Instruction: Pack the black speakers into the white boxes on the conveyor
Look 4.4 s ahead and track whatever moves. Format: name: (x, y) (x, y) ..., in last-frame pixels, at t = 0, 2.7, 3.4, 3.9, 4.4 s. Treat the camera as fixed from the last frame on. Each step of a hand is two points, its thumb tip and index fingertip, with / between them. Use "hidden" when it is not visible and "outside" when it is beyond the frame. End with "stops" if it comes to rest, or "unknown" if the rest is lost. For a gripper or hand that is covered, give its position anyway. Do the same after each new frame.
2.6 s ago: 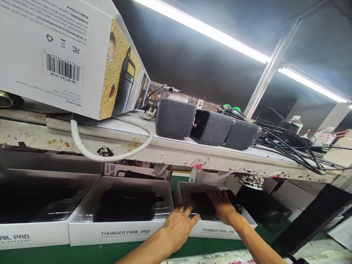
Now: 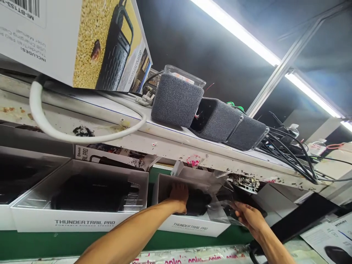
clear plastic cover: (221, 202) (164, 197) (224, 262) stops
black speaker: (191, 201) (167, 199) stops
left hand: (189, 215)/(188, 189) (157, 218)/(159, 207) unknown

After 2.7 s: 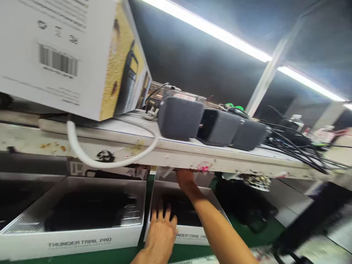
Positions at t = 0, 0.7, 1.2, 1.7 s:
clear plastic cover: (180, 205) outside stops

